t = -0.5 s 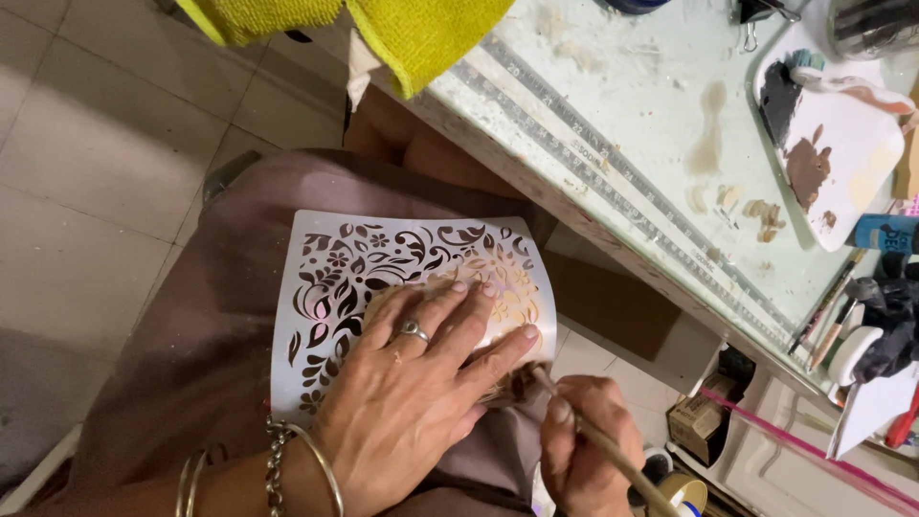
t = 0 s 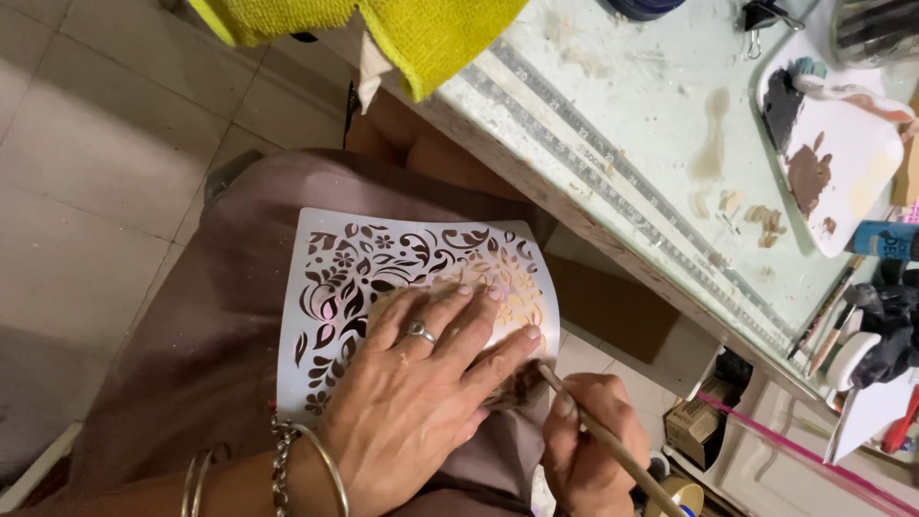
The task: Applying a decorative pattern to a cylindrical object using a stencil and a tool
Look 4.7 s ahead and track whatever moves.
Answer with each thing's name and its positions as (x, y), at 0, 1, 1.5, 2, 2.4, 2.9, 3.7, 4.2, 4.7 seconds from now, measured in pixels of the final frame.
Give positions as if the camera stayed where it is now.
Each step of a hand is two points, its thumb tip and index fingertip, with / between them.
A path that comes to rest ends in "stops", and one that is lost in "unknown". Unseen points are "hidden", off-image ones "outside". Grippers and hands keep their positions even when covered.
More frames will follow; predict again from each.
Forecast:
wooden-handled paintbrush: (610, 442) (620, 453) (615, 454) (611, 452) (648, 448) (656, 393) (642, 385) (606, 388) (611, 422)
white floral stencil sheet: (414, 302) (414, 302) (416, 303) (416, 301) (418, 303) (417, 304) (417, 301) (427, 304) (444, 319)
cream cylindrical object: (477, 330) (477, 332) (478, 332) (479, 330) (480, 331) (478, 332) (478, 334) (484, 337) (499, 362)
left hand: (489, 417)/(536, 329) (488, 407)/(534, 331) (490, 411)/(538, 330) (490, 412)/(538, 329) (493, 411)/(537, 330) (489, 413)/(534, 323) (487, 408)/(530, 329) (496, 413)/(541, 330) (512, 419)/(564, 367)
right hand: (564, 402)/(573, 389) (584, 415)/(568, 431) (586, 418)/(575, 423) (583, 423)/(583, 418) (612, 415)/(592, 430) (596, 368)/(596, 368) (594, 355)/(604, 350) (560, 389)/(581, 366) (535, 418)/(588, 399)

